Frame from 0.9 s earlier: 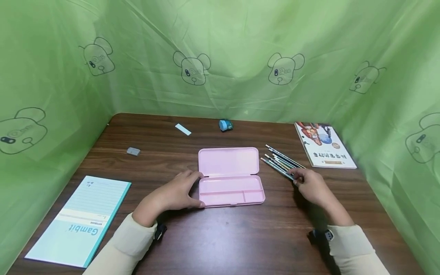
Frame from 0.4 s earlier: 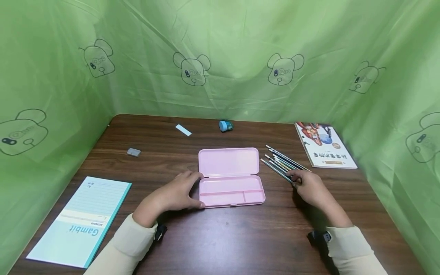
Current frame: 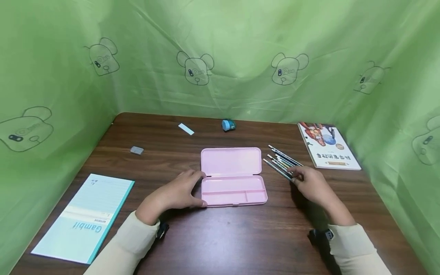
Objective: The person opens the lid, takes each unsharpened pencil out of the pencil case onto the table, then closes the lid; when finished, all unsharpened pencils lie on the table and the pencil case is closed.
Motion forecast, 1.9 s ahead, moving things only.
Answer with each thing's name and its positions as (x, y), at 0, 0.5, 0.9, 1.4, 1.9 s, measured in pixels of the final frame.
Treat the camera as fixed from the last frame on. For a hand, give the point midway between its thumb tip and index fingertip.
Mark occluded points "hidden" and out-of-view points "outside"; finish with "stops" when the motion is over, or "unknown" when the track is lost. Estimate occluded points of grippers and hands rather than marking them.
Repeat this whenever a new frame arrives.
pink pencil case: (233, 179) (232, 178) (233, 189) stops
left hand: (205, 192) (203, 192) (202, 191) (230, 186) unknown
right hand: (290, 176) (256, 150) (258, 176) (238, 178) (235, 179)

